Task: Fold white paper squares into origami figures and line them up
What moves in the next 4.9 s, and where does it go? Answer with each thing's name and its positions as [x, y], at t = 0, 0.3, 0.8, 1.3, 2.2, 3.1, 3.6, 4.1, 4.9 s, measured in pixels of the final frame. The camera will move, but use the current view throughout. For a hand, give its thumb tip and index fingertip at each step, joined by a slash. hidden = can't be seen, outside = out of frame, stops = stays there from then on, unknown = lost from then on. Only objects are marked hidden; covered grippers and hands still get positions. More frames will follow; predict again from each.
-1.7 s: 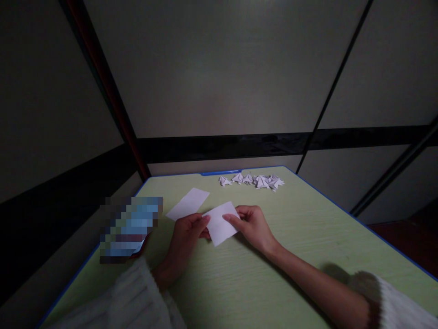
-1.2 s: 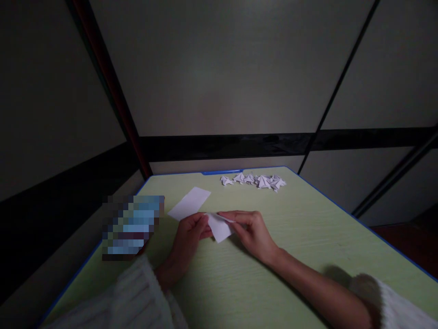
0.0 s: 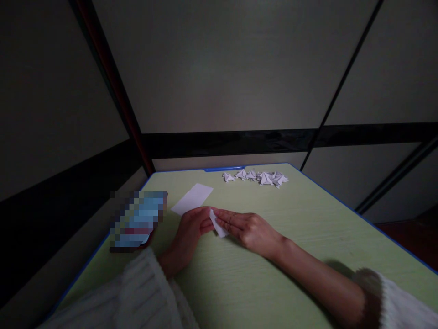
white paper sheet: [218, 225] [218, 227] [216, 227] [222, 235] [223, 234] [221, 229] [216, 218] [221, 211] [219, 213]
left hand: [214, 211]/[215, 214] [214, 211]/[217, 215] [213, 211]/[213, 217] [216, 214]/[220, 218] [219, 215]/[221, 222] [221, 216]/[215, 225] [208, 208]/[205, 218] [213, 208]/[214, 209] [213, 208]/[213, 217]
right hand: [228, 229]/[214, 220] [228, 231]/[213, 221] [227, 231]/[211, 223] [220, 221]/[226, 223] [217, 234]/[221, 225] [219, 227]/[224, 224] [228, 211]/[230, 213] [230, 208]/[231, 220] [229, 211]/[225, 219]

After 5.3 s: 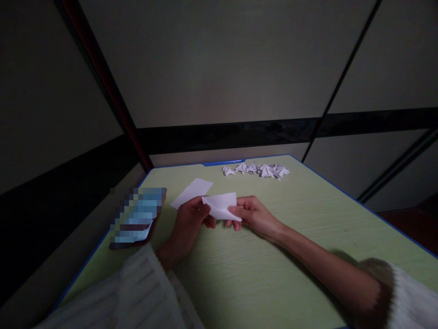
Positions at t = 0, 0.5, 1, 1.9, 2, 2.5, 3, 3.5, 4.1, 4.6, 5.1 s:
white paper sheet: [220, 207] [221, 209] [222, 212] [223, 213] [222, 212] [222, 210] [221, 205] [223, 211] [225, 207] [229, 233] [231, 241]
left hand: [213, 204]/[214, 207] [220, 210]/[221, 203] [218, 209]/[214, 206] [228, 217]/[227, 227] [226, 216]/[226, 225] [229, 220]/[229, 225] [228, 213]/[227, 218] [231, 218]/[229, 224] [213, 202]/[213, 211] [225, 222]/[224, 231] [228, 225]/[222, 236]
right hand: [227, 209]/[226, 219] [226, 216]/[224, 224] [223, 212]/[230, 213] [223, 215]/[235, 209] [223, 216]/[237, 204] [224, 212]/[237, 198] [230, 200]/[243, 187] [231, 203]/[234, 197] [229, 219]/[236, 213] [224, 226]/[234, 227] [232, 226]/[238, 236]

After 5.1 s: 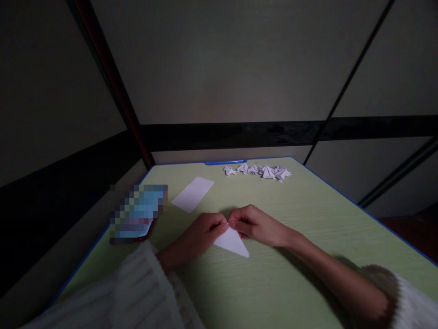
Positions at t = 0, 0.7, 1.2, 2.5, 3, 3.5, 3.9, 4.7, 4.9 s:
white paper sheet: [231, 240] [228, 246] [228, 244] [229, 241] [228, 239] [229, 234] [228, 236] [226, 235] [227, 232]
right hand: [232, 226]/[238, 235] [234, 228]/[240, 239] [231, 228]/[238, 233] [232, 227]/[235, 233] [232, 225]/[230, 233] [232, 222]/[236, 230] [230, 222]/[233, 231] [229, 224]/[230, 233] [227, 218]/[230, 228]

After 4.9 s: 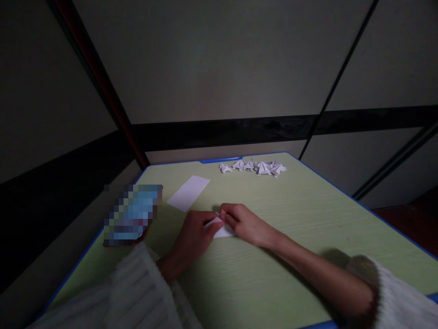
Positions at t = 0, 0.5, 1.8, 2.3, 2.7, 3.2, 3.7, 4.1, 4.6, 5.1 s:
white paper sheet: [222, 229] [221, 229] [208, 206] [211, 216] [208, 211] [211, 208] [210, 209] [211, 208] stops
left hand: [221, 223]/[220, 234] [223, 224]/[222, 234] [218, 210]/[216, 220] [220, 217]/[217, 222] [217, 212]/[214, 222] [221, 215]/[216, 228] stops
right hand: [223, 216]/[225, 226] [224, 219]/[225, 227] [219, 209]/[225, 218] [222, 223]/[230, 231] [222, 222]/[231, 228] [223, 221]/[227, 228] [225, 224]/[236, 233] [223, 224]/[228, 230] [225, 225]/[239, 233] [224, 222]/[228, 231]

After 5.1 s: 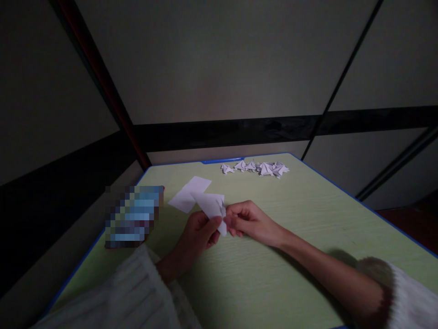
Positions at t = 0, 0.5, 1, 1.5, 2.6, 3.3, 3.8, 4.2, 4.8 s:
white paper sheet: [212, 207] [212, 206] [213, 205] [213, 203] [208, 201] [213, 198] [200, 193] [205, 194] [212, 197]
narrow white paper strip: hidden hidden hidden hidden [214, 222] [224, 220] [224, 216] [254, 178] hidden
left hand: [224, 217]/[219, 232] [222, 217]/[215, 232] [224, 217]/[220, 232] [223, 218]/[218, 232] [222, 218]/[215, 229] [225, 217]/[220, 228] [215, 207]/[210, 219] [219, 211]/[214, 222] [222, 214]/[217, 226]
right hand: [227, 223]/[231, 233] [227, 225]/[241, 235] [224, 223]/[230, 232] [228, 226]/[238, 238] [227, 225]/[237, 235] [225, 225]/[230, 232] [229, 213]/[233, 222] [257, 178]/[261, 171] [258, 187]/[254, 174]

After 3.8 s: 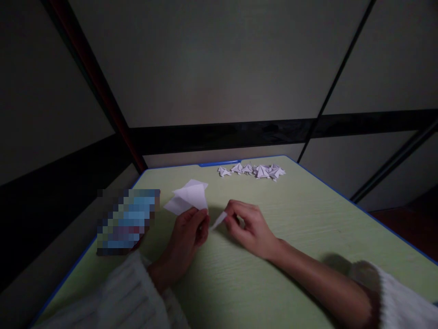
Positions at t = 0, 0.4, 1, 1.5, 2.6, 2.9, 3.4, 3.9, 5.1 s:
white paper sheet: [195, 197] [201, 198] [207, 202] [215, 206] [216, 218] [216, 220] [214, 211] [217, 212] [223, 215]
narrow white paper strip: [219, 220] [250, 181] hidden hidden hidden hidden hidden hidden hidden
left hand: [211, 211]/[205, 223] [214, 215]/[210, 227] [218, 219]/[212, 231] [222, 226]/[214, 241] [216, 216]/[212, 223] [215, 213]/[213, 221] [217, 217]/[216, 219] [218, 216]/[222, 219] [221, 215]/[228, 220]
right hand: [225, 217]/[229, 227] [253, 181]/[257, 174] [254, 190]/[251, 177] [229, 212]/[219, 187] [222, 223]/[214, 223] [221, 232]/[210, 226] [215, 220]/[211, 222] [216, 214]/[222, 219] [221, 219]/[227, 224]

